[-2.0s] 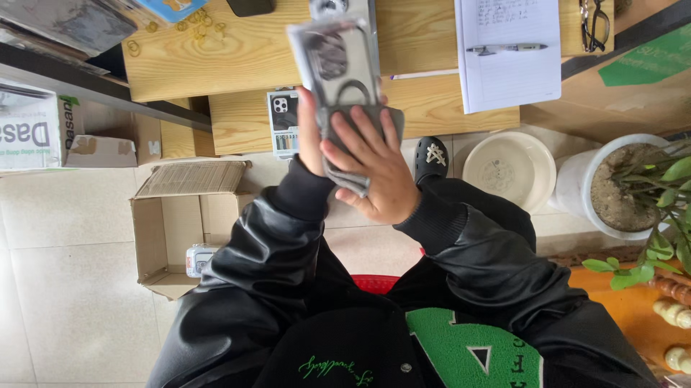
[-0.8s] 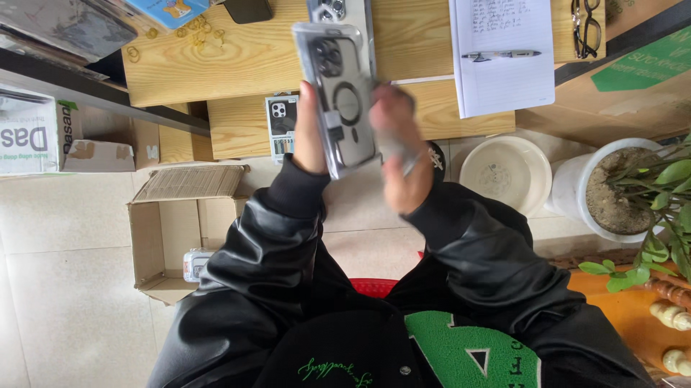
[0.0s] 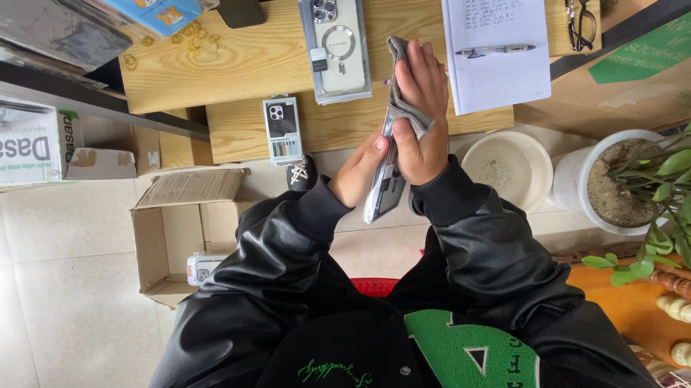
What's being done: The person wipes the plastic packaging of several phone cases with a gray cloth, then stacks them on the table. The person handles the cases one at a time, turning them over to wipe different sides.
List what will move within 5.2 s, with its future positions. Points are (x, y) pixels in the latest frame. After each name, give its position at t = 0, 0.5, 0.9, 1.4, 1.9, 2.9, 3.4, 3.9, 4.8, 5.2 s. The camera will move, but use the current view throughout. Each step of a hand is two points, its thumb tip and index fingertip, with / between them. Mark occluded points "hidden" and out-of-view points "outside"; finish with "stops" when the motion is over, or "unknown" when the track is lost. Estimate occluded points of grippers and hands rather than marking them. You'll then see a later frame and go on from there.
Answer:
packaged clear phone case with black trim: (387, 162) (386, 142) (373, 136) (367, 131) (366, 125) (311, 103) (334, 113) (361, 122) stops
gray cloth: (406, 95) (429, 78) (390, 93) (394, 106) (408, 113) (338, 181) (395, 134) (384, 103) (401, 117) (379, 117)
left hand: (385, 144)/(408, 122) (365, 139)/(396, 120) (385, 133)/(369, 91) (378, 127)/(360, 92) (377, 125)/(353, 92) (292, 81)/(311, 82) (335, 96)/(310, 71) (381, 137)/(345, 82) (379, 131)/(341, 82) (374, 133)/(337, 77)
right hand: (402, 126)/(400, 67) (449, 81)/(437, 49) (390, 132)/(381, 83) (407, 135)/(385, 90) (428, 137)/(400, 92) (345, 204)/(324, 179) (441, 121)/(433, 118) (382, 128)/(377, 96) (422, 134)/(393, 98) (388, 144)/(367, 109)

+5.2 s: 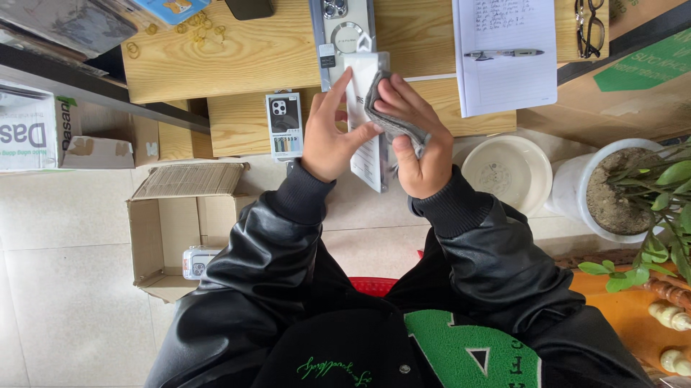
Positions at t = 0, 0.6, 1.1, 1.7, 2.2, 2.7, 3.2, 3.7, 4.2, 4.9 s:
packaged clear phone case with black trim: (366, 119) (314, 97) (290, 90) (362, 115) (388, 156) (333, 100) (339, 102) (387, 147) (387, 125) (389, 125)
gray cloth: (391, 116) (349, 174) (391, 143) (370, 131) (414, 86) (424, 95) (359, 136) (427, 83) (436, 141) (430, 156)
left hand: (382, 132)/(346, 74) (293, 73)/(301, 59) (248, 68)/(292, 57) (333, 96)/(359, 88) (381, 133)/(403, 113) (282, 84)/(347, 66) (309, 95)/(352, 76) (379, 144)/(401, 107) (402, 166)/(388, 86) (400, 179)/(393, 94)
right hand: (400, 145)/(378, 108) (351, 194)/(335, 176) (435, 124)/(436, 100) (344, 181)/(329, 128) (409, 111)/(412, 60) (437, 117)/(424, 62) (340, 174)/(334, 123) (429, 102)/(434, 49) (464, 160)/(416, 110) (451, 178)/(409, 148)

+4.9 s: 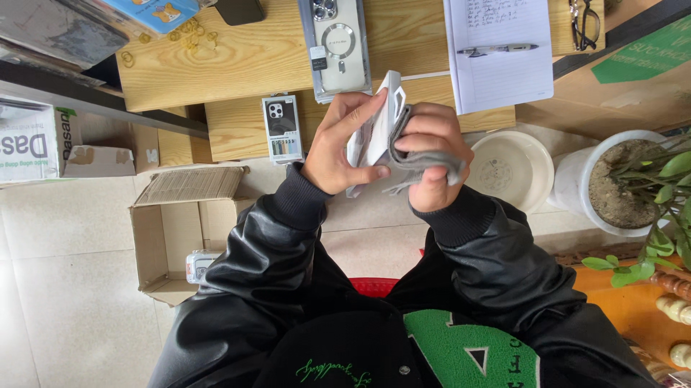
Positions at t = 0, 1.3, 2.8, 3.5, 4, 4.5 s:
packaged clear phone case with black trim: (378, 127) (382, 133) (364, 124) (369, 114) (372, 116) (358, 108)
gray cloth: (417, 157) (423, 137) (421, 130) (419, 105) (421, 104) (419, 114)
left hand: (391, 181)/(380, 96) (389, 191)/(385, 109) (366, 172)/(365, 99) (392, 153)/(366, 91) (387, 149)/(377, 98) (390, 142)/(360, 87)
right hand: (438, 179)/(397, 150) (454, 131)/(410, 122) (434, 122)/(392, 106) (441, 106)/(406, 70) (425, 107)/(406, 67) (427, 106)/(403, 72)

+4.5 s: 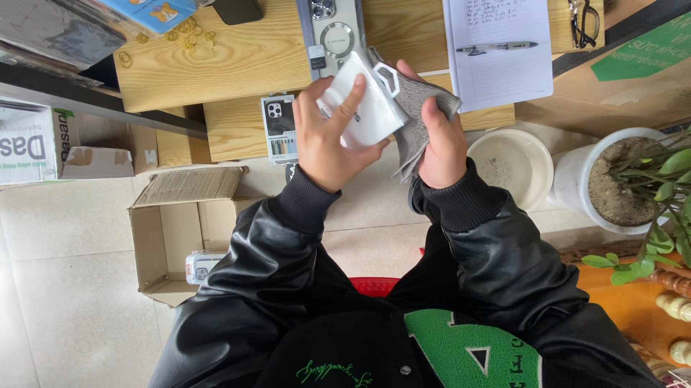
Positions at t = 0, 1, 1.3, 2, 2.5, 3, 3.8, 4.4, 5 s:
packaged clear phone case with black trim: (358, 106) (366, 106) (378, 116) (328, 95) (348, 114) (353, 122) (329, 95) (332, 97) (391, 129)
gray cloth: (421, 112) (431, 104) (433, 106) (412, 112) (390, 99) (390, 96) (400, 114) (405, 114) (432, 88)
left hand: (391, 140)/(361, 85) (390, 146)/(367, 87) (398, 155)/(387, 97) (358, 130)/(328, 73) (380, 144)/(351, 88) (380, 154)/(361, 91) (369, 116)/(318, 68) (367, 121)/(326, 72) (399, 175)/(391, 105)
right hand: (429, 103)/(404, 70) (465, 83)/(426, 65) (457, 95)/(421, 64) (453, 96)/(414, 82) (388, 128)/(380, 89) (388, 121)/(377, 84) (404, 116)/(382, 96) (407, 116)/(388, 104) (464, 93)/(430, 57)

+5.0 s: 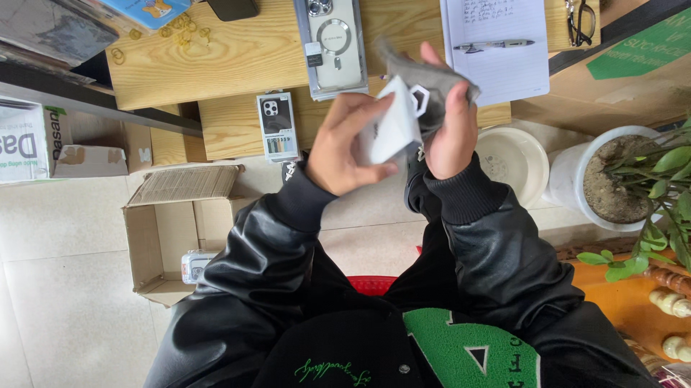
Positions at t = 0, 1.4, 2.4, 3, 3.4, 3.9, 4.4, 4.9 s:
packaged clear phone case with black trim: (389, 127) (378, 142) (365, 141) (368, 150) (371, 159) (354, 142) (304, 108) (272, 101)
gray cloth: (430, 86) (425, 101) (417, 101) (385, 96) (393, 97) (364, 107) (333, 141) (332, 153)
left hand: (396, 174)/(389, 103) (387, 168)/(388, 110) (369, 134)/(374, 93) (362, 131)/(386, 133) (371, 134)/(388, 145) (340, 117)/(371, 104) (256, 91)/(301, 67) (213, 90)/(260, 66)
right hand: (462, 91)/(427, 55) (454, 94)/(418, 64) (446, 137)/(411, 81) (377, 150)/(373, 87) (391, 137)/(387, 76) (360, 159)/(347, 98) (333, 195)/(304, 146) (336, 204)/(302, 163)

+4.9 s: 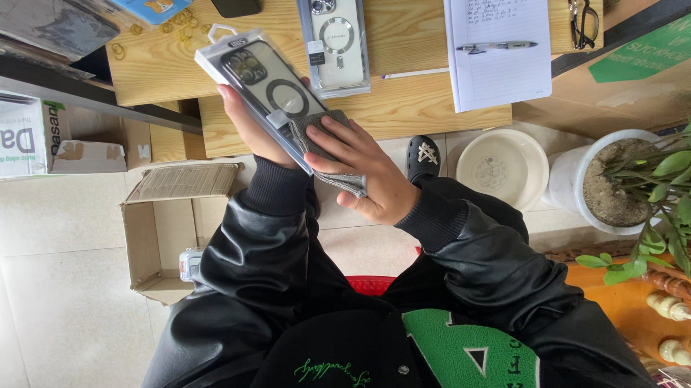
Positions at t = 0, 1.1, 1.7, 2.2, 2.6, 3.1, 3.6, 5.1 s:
packaged clear phone case with black trim: (274, 99) (266, 94) (261, 98) (265, 91) (298, 107) (382, 135) (324, 98) (279, 80)
gray cloth: (335, 153) (322, 161) (354, 134) (368, 146) (389, 126) (440, 87) (374, 139) (375, 137)
left hand: (215, 88)/(262, 64) (210, 100)/(253, 69) (210, 99)/(251, 65) (246, 110)/(193, 81) (269, 134)/(276, 74) (345, 104)/(363, 83) (278, 89)/(307, 81) (221, 86)/(261, 44)
right hand: (338, 205)/(304, 162) (334, 201)/(307, 166) (363, 146)/(345, 125) (391, 133)/(392, 128) (414, 115)/(400, 91) (456, 115)/(433, 58) (398, 177)/(355, 134) (379, 137)/(354, 109)

